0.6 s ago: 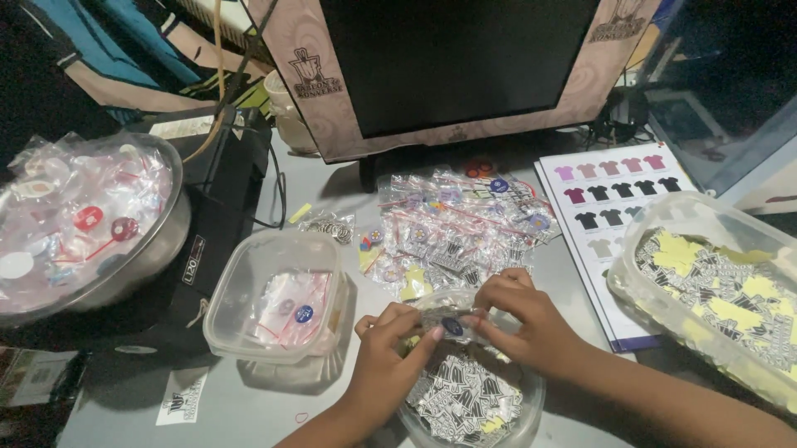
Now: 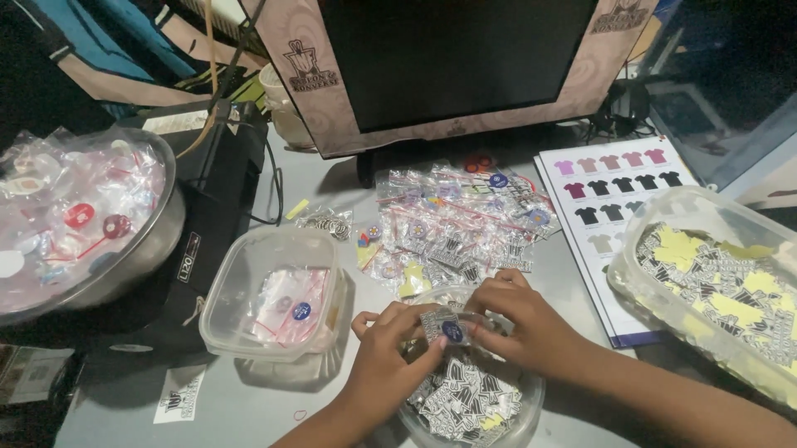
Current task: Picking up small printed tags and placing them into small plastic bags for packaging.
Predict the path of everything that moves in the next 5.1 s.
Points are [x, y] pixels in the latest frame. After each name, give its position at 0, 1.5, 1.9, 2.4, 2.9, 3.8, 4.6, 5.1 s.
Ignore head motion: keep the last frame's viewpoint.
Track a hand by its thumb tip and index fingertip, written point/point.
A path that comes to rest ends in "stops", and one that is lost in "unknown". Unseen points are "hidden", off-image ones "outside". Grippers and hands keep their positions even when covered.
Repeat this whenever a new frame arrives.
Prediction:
left hand: [444, 342]/[443, 312] [429, 338]/[446, 299] [436, 337]/[440, 307] [435, 331]/[435, 327] [442, 334]/[445, 324] [447, 340]/[442, 330] [450, 342]/[444, 333] [442, 334]/[435, 325]

